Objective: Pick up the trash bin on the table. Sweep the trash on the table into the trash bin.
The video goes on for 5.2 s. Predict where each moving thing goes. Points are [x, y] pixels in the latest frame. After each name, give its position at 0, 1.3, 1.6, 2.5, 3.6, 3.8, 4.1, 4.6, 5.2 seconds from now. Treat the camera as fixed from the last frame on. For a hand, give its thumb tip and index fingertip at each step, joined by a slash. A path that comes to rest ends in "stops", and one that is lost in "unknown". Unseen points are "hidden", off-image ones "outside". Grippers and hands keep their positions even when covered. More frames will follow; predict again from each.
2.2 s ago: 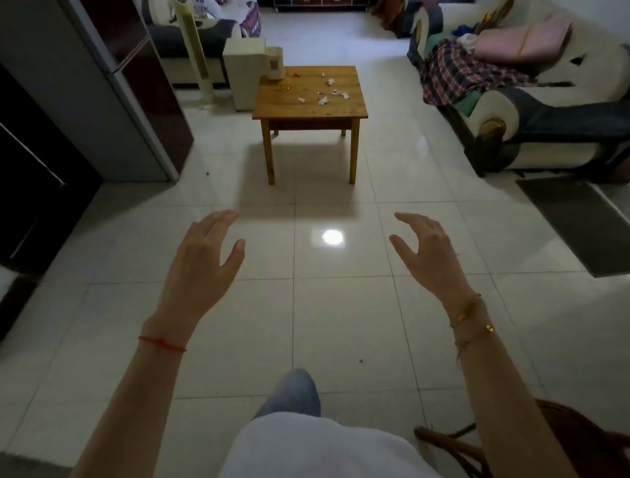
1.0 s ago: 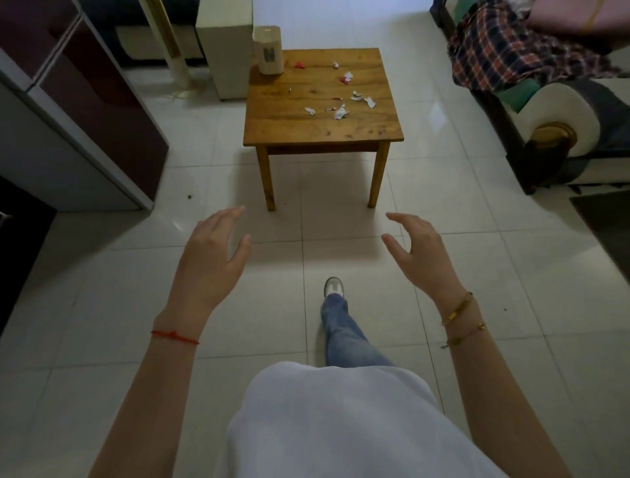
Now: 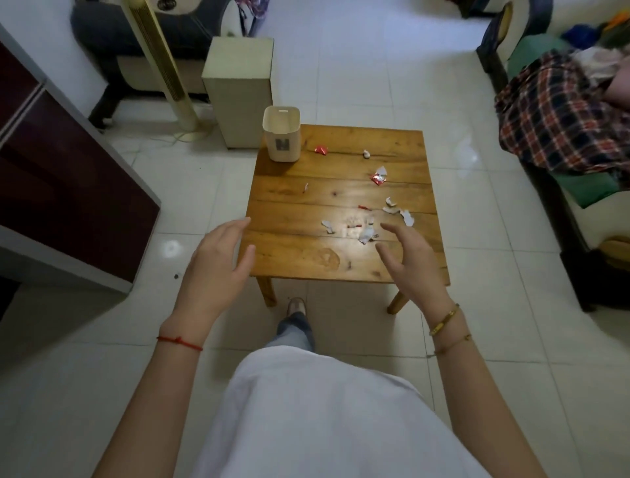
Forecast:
cream plastic trash bin: [282, 133] [282, 132] [282, 135] [326, 215] [360, 314] [355, 312] [351, 313] [346, 305] [342, 304]
crumpled white paper piece: [366, 235] [366, 235] [366, 235] [366, 235] [362, 239] [357, 256] [342, 291] hidden hidden
red and white wrapper strip: [354, 226] [354, 226] [354, 226] [354, 226] [354, 226] [354, 226] [354, 226] [342, 237] [327, 300]
left hand: [250, 245]/[248, 217] [269, 125]/[262, 127] [265, 130]/[265, 133] [307, 205]/[305, 204] [347, 317]/[346, 316] [343, 316]/[342, 315] [341, 310]/[338, 310] [332, 304]/[329, 300] [327, 300]/[324, 298]
right hand: [379, 245]/[382, 226] [332, 129]/[335, 124] [330, 138]/[332, 134] [378, 199]/[377, 191] [364, 254]/[361, 241] [362, 273]/[355, 259] [361, 290]/[349, 282] [346, 247]/[344, 233] [331, 234]/[329, 221]

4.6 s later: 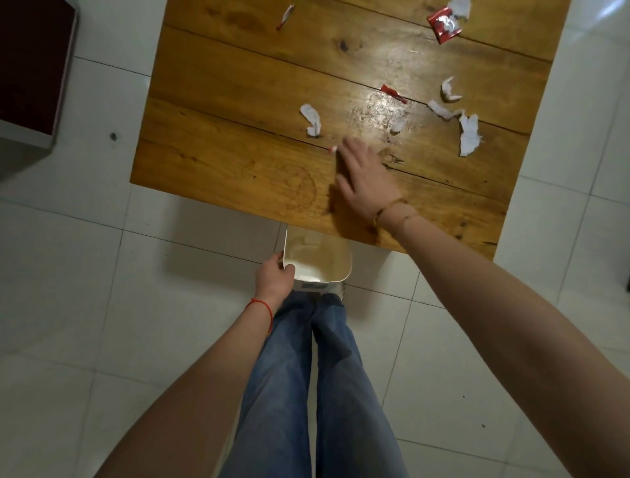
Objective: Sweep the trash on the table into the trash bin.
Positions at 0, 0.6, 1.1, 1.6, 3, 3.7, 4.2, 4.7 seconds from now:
cream plastic trash bin: [317, 259] [310, 254] [303, 260] [330, 261] [414, 308] outside outside outside
red and white wrapper strip: [337, 149] [286, 252] [288, 255] [305, 257] [365, 299] outside outside [629, 189]
left hand: [288, 266]/[289, 253] [281, 257]/[281, 247] [284, 260]/[284, 250] [301, 261]/[301, 253] [386, 310]/[352, 288] outside outside outside/[622, 190]
right hand: [336, 175]/[342, 143] [313, 143]/[317, 110] [312, 279]/[297, 250] [383, 152]/[395, 125] [526, 334]/[543, 292] outside outside outside

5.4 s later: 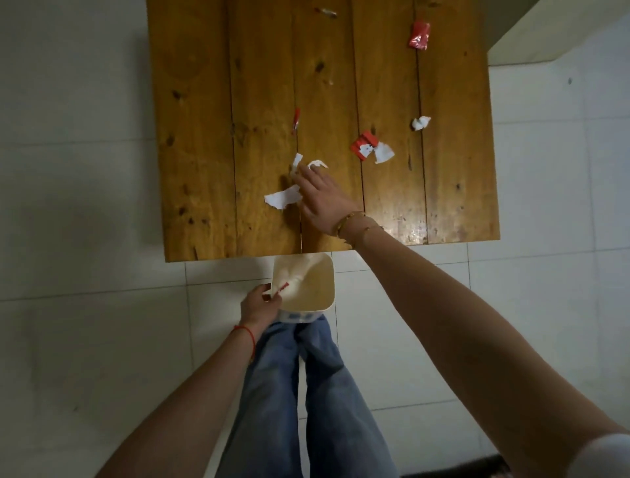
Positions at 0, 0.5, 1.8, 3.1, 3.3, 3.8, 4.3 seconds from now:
cream plastic trash bin: [304, 286] [290, 284] [290, 278] [322, 277] [320, 282] [321, 302] [424, 307]
red and white wrapper strip: [282, 288] [276, 280] [261, 277] hidden hidden hidden hidden
red wrapper strip: [295, 119] [295, 119] [291, 127] [313, 272] [315, 275] [318, 307] [409, 309]
red and silver square wrapper: [364, 146] [364, 146] [364, 146] [344, 169] [317, 235] [305, 308] [391, 303]
white paper scrap: [383, 153] [383, 153] [383, 153] [367, 170] [341, 231] hidden hidden
left hand: [284, 291]/[277, 289] [273, 289]/[268, 283] [262, 284]/[261, 273] [298, 277]/[293, 270] [301, 281]/[296, 275] [298, 308]/[299, 309] [395, 305]/[383, 287]
right hand: [301, 202]/[295, 172] [310, 286]/[290, 264] [293, 159]/[292, 128] [347, 194]/[350, 168] [329, 263]/[325, 232] [353, 306]/[360, 280] [504, 349]/[515, 321]

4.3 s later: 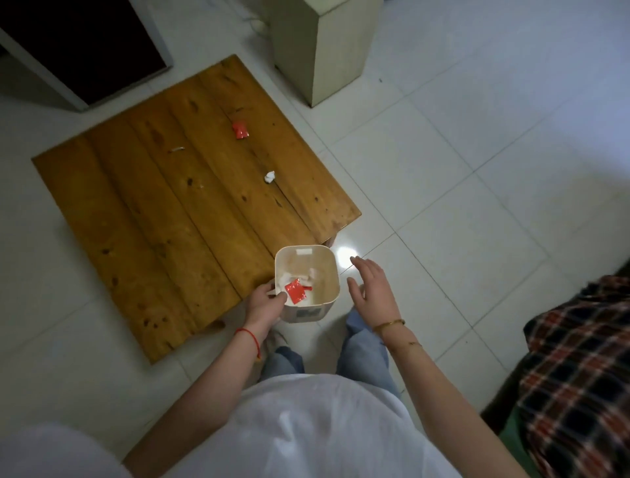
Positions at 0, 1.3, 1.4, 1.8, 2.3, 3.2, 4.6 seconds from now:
cream plastic trash bin: [307, 281] [408, 78] [402, 58] [367, 44] [346, 80] [318, 128] [326, 135]
red wrapper strip: [307, 288] [421, 77] [415, 55] hidden hidden hidden hidden
red and silver square wrapper: [295, 291] [401, 93] [395, 75] [369, 61] [354, 90] [325, 136] hidden
red candy wrapper: [240, 129] [240, 129] [240, 129] [240, 129] [240, 129] [257, 132] hidden
small white paper wad: [270, 176] [270, 176] [270, 176] [270, 176] [270, 176] [270, 176] [316, 139]
left hand: [286, 290]/[280, 285] [395, 91]/[389, 92] [391, 77]/[391, 70] [369, 45]/[360, 63] [356, 86]/[352, 105] [325, 133]/[328, 147] [332, 139]/[334, 151]
right hand: [350, 276]/[353, 257] [463, 42]/[453, 33] [446, 20]/[435, 12] outside [298, 34]/[279, 37] [278, 122]/[264, 132] [324, 117]/[315, 134]

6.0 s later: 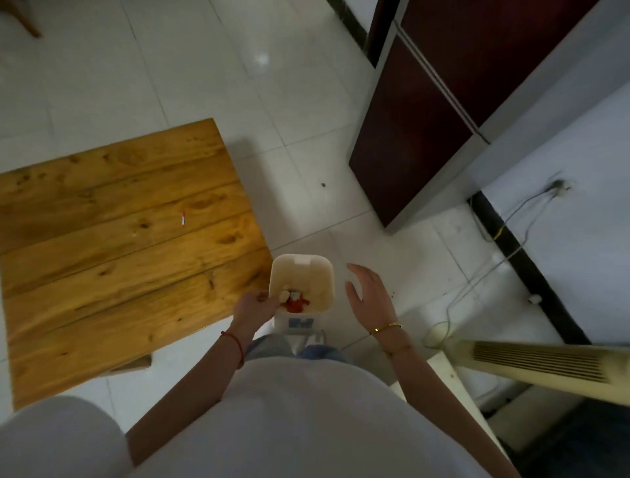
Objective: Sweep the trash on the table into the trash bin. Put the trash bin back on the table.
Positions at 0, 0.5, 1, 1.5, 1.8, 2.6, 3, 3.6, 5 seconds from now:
cream plastic trash bin: [301, 291] [323, 217] [290, 142] [268, 139] [269, 144] [268, 186] [263, 194] [268, 172] [146, 218]
left hand: [278, 299]/[280, 303] [303, 226]/[305, 228] [278, 156]/[278, 156] [267, 150]/[267, 160] [273, 150]/[278, 163] [277, 190]/[280, 202] [272, 199]/[276, 210] [278, 176]/[280, 189] [166, 224]/[158, 231]
right hand: [349, 282]/[350, 265] [362, 206]/[360, 194] [314, 113]/[307, 107] [249, 100]/[236, 103] [228, 109]/[217, 116] [190, 200]/[173, 207] [212, 201]/[197, 211] [255, 161]/[240, 167] [148, 197]/[157, 200]

